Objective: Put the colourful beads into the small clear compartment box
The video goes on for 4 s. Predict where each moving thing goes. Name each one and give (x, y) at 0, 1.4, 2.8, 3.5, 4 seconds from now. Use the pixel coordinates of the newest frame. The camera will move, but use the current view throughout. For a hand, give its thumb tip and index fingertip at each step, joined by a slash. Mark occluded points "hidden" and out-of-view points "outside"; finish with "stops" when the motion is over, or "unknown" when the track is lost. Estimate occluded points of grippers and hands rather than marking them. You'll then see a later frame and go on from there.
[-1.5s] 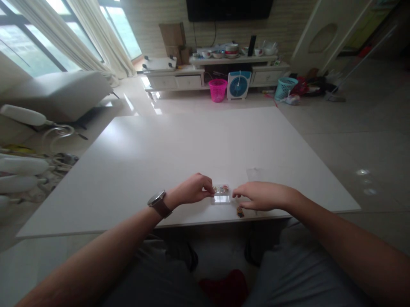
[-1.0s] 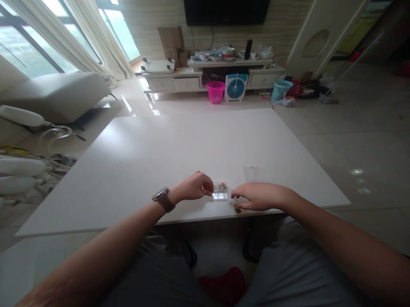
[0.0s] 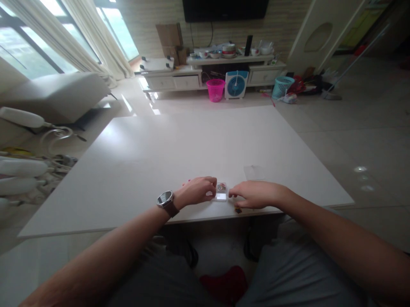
left hand: (213, 196)/(214, 199) (211, 193)/(211, 195) (210, 189)/(217, 186) stops

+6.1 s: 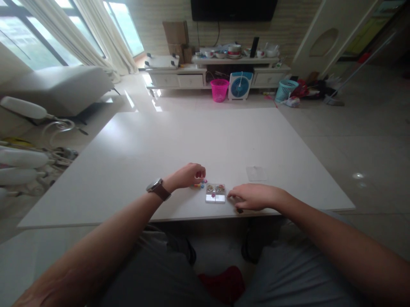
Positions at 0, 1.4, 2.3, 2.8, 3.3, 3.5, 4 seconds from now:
reddish bead: (202, 179) hidden hidden hidden (213, 201) stops
left hand: (202, 179)/(203, 180) (212, 198)/(209, 199) (211, 198)/(210, 201) (212, 198)/(211, 199) (198, 173)/(195, 179) (191, 174)/(191, 175) (190, 183)/(194, 183)

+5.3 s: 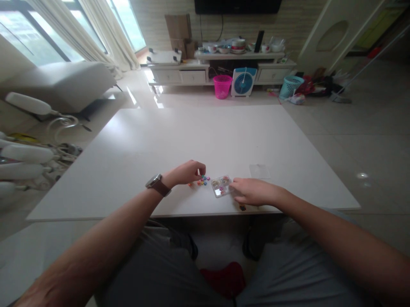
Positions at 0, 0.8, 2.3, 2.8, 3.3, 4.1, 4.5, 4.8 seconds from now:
green bead: hidden (197, 175) (214, 186) stops
left hand: (202, 177)/(203, 179) (198, 177)/(199, 177) (212, 184)/(214, 187) (210, 191)/(215, 190) (208, 188)/(212, 189) (203, 181)/(203, 179) (211, 190)/(216, 187) (210, 189)/(215, 188)

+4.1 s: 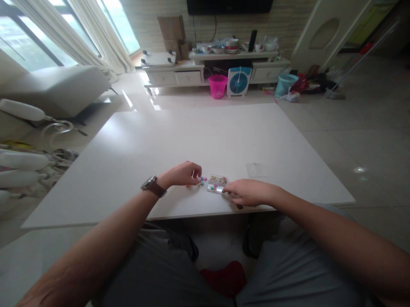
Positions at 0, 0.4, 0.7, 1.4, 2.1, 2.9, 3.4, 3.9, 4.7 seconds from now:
left hand: (199, 182)/(199, 179) (207, 190)/(212, 187) (206, 190)/(212, 188) (203, 179)/(204, 178) (206, 184)/(210, 184) (207, 186)/(210, 187) (209, 185)/(206, 186) (208, 181)/(205, 185) (207, 187)/(209, 185)

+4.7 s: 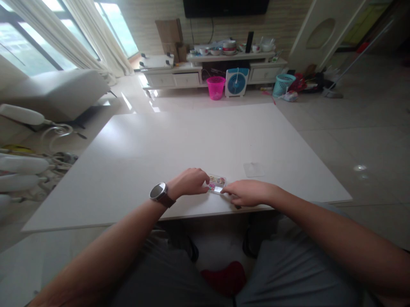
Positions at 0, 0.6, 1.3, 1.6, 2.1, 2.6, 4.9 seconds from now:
left hand: (206, 187)/(208, 185) (196, 182)/(198, 182) (198, 184)/(201, 185) (201, 183)/(206, 183) (206, 186)/(210, 188) (206, 187)/(208, 188) (186, 183)/(196, 181)

